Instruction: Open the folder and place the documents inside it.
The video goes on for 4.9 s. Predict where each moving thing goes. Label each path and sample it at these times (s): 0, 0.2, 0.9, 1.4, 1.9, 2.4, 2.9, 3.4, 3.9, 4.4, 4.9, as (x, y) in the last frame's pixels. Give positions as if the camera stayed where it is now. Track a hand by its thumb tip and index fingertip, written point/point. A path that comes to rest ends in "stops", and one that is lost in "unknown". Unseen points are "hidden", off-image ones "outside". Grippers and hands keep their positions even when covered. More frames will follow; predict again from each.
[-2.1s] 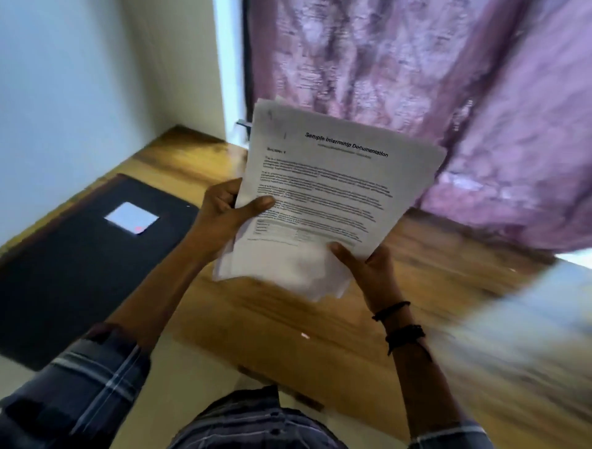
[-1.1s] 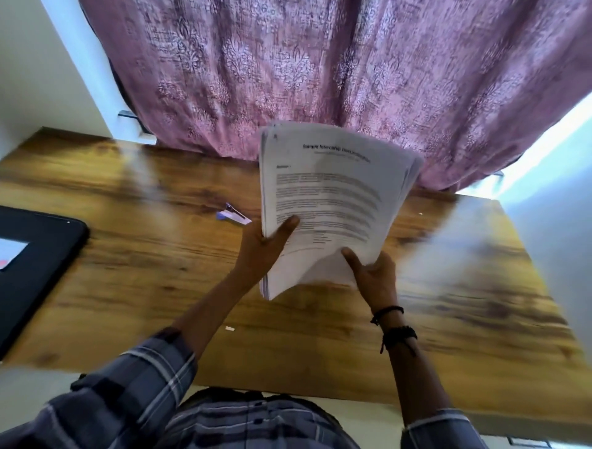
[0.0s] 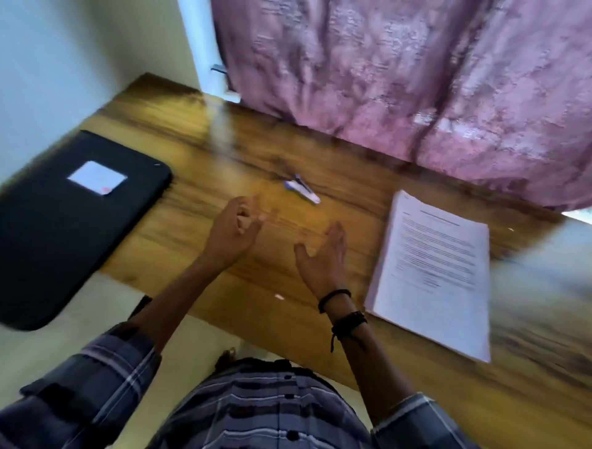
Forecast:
black zippered folder: (69, 222) (69, 222) (87, 231) (187, 234) (267, 240) (282, 236) (282, 236) (285, 235) (290, 228) stops
small blue and silver stapler: (302, 189) (302, 189) (302, 189) (300, 187) (264, 174) (226, 186) (119, 160) (117, 168) stops
left hand: (266, 216)/(250, 202) (177, 201)/(161, 188) (75, 196)/(34, 200) (165, 200)/(124, 197) (236, 209)/(216, 200) (218, 190)/(217, 188) (122, 170)/(103, 167) (246, 255)/(229, 243) (218, 286)/(213, 285) (204, 321)/(208, 310) (212, 318)/(212, 312)
right hand: (298, 242)/(335, 221) (208, 235)/(242, 217) (138, 238)/(165, 232) (310, 203)/(312, 203) (273, 188)/(279, 182) (270, 209)/(283, 196) (284, 216)/(300, 204) (304, 247)/(329, 231) (245, 307)/(254, 288) (208, 320)/(215, 331) (224, 312)/(228, 317)

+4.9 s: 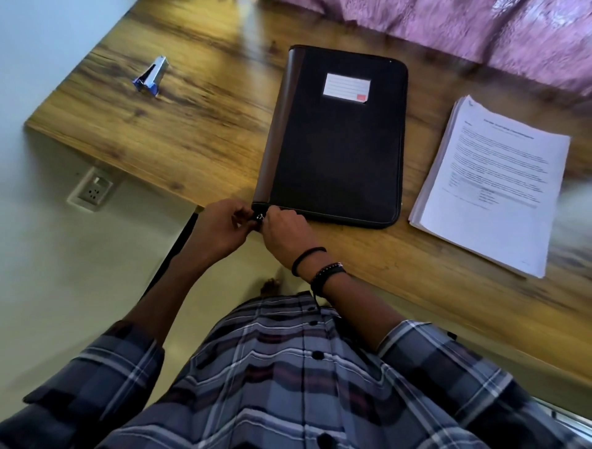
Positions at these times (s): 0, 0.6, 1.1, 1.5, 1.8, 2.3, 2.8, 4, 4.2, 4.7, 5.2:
black zippered folder: (335, 137) (333, 134) (343, 133) (350, 129) (352, 128) (345, 128) (339, 131) (314, 128) (308, 137) (311, 135) (330, 125)
left hand: (255, 224)/(255, 218) (236, 208)/(234, 205) (248, 210)/(247, 204) (255, 204)/(255, 197) (260, 201)/(256, 196) (251, 193)/(247, 187) (251, 211)/(249, 203) (307, 214)/(322, 203) (294, 219)/(313, 211) (306, 224)/(318, 210) (344, 209)/(346, 206)
right hand: (267, 217)/(270, 223) (307, 222)/(315, 232) (261, 214)/(268, 211) (266, 205)/(270, 209) (264, 203)/(274, 202) (279, 199)/(279, 215) (268, 212)/(271, 225) (372, 212)/(372, 218) (378, 190)/(379, 200) (373, 213)/(369, 211) (337, 233)/(334, 226)

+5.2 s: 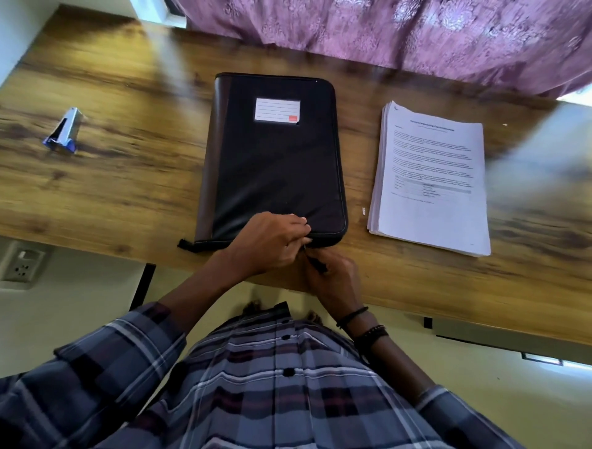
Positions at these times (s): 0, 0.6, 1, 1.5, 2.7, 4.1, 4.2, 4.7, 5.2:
black zippered folder: (273, 159) (274, 144) (206, 147) (231, 166) (223, 166) stops
stapled internship document: hidden hidden hidden hidden hidden (410, 163) (424, 153) (491, 70) (477, 94)
left hand: (306, 237)/(307, 232) (237, 189)/(238, 172) (57, 188)/(62, 184) (125, 221)/(68, 228) (312, 188)/(316, 181) (375, 160)/(376, 152) (378, 147)/(381, 138) (402, 96)/(403, 79) (411, 111)/(405, 80)
right hand: (305, 259)/(300, 252) (276, 243)/(292, 227) (287, 241)/(301, 241) (302, 250)/(318, 252) (376, 193)/(390, 182) (423, 201)/(441, 188) (438, 183)/(467, 173) (492, 124)/(485, 116) (462, 142)/(472, 130)

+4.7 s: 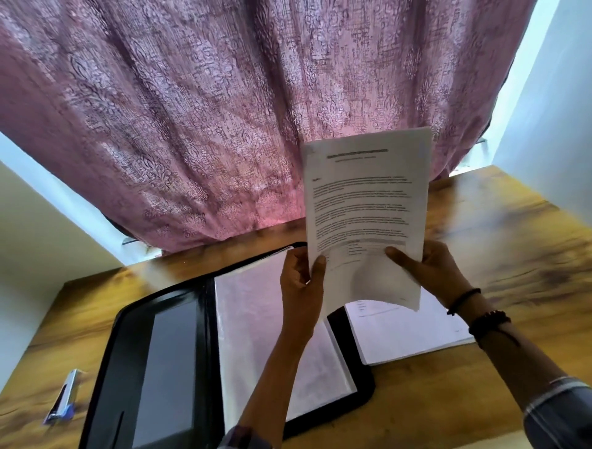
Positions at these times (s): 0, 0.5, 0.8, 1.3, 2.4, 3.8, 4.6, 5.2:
stapled internship document: (367, 218) (373, 229) (369, 237) (287, 271) (228, 179) (219, 182) (229, 217) (253, 219)
clear plastic sleeve: (273, 338) (273, 338) (273, 338) (273, 338) (287, 344) (283, 339) (282, 339) (291, 346)
left hand: (321, 256)/(315, 247) (335, 261)/(319, 241) (328, 270)/(326, 252) (246, 280)/(248, 270) (231, 275)/(233, 279) (251, 259)/(243, 262) (251, 256)/(246, 259) (238, 267)/(240, 268)
right hand: (391, 251)/(388, 241) (387, 261)/(389, 250) (387, 263)/(387, 251) (309, 265)/(299, 250) (246, 198)/(247, 188) (235, 192)/(233, 183) (251, 206)/(248, 206) (265, 238)/(267, 227)

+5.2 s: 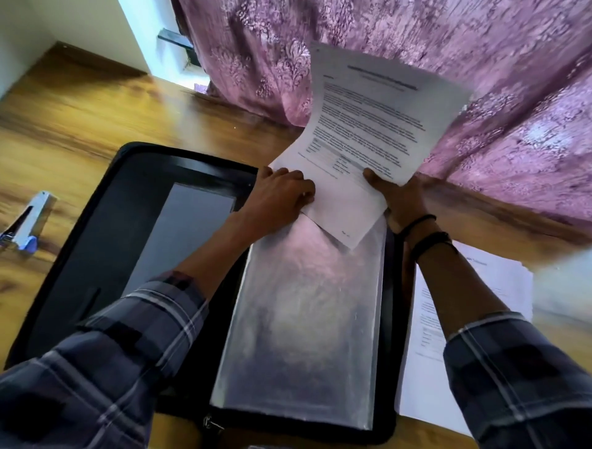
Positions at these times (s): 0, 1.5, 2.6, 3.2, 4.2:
stapled internship document: (365, 139) (338, 163) (317, 242) (305, 288) (165, 290)
left hand: (308, 192)/(308, 193) (377, 209)/(372, 210) (305, 197)/(302, 195) (299, 188)/(292, 187) (343, 399)/(340, 332)
right hand: (364, 177)/(373, 160) (369, 167)/(363, 157) (335, 159)/(330, 154) (326, 188)/(315, 190) (356, 374)/(381, 354)

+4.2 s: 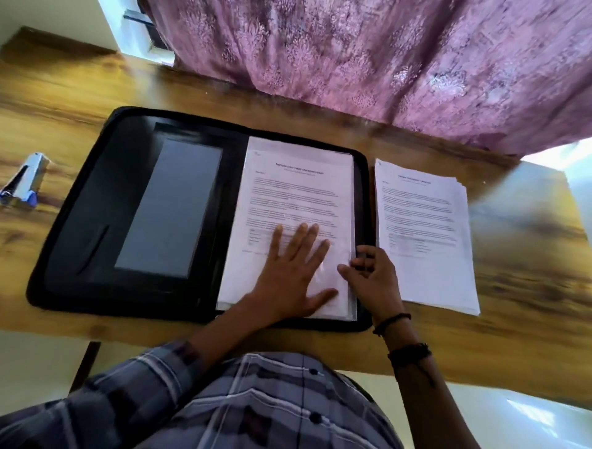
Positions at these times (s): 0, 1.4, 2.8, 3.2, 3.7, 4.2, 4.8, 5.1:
stapled education transcript: (424, 231) (424, 231) (423, 238) (430, 232) (473, 191) (457, 183) (368, 131) (368, 36)
clear plastic sleeve: (294, 227) (158, 211) stops
left hand: (331, 290)/(322, 242) (130, 224)/(108, 189) (392, 240)/(370, 229) (410, 225)/(405, 214) (436, 201)/(440, 182) (401, 217)/(397, 197) (303, 147)/(305, 139) (263, 133)/(264, 128)
right hand: (338, 267)/(356, 252) (241, 282)/(265, 241) (419, 286)/(423, 265) (440, 264)/(455, 241) (475, 246)/(471, 232) (437, 243)/(450, 234) (385, 179)/(387, 159) (369, 102)/(378, 86)

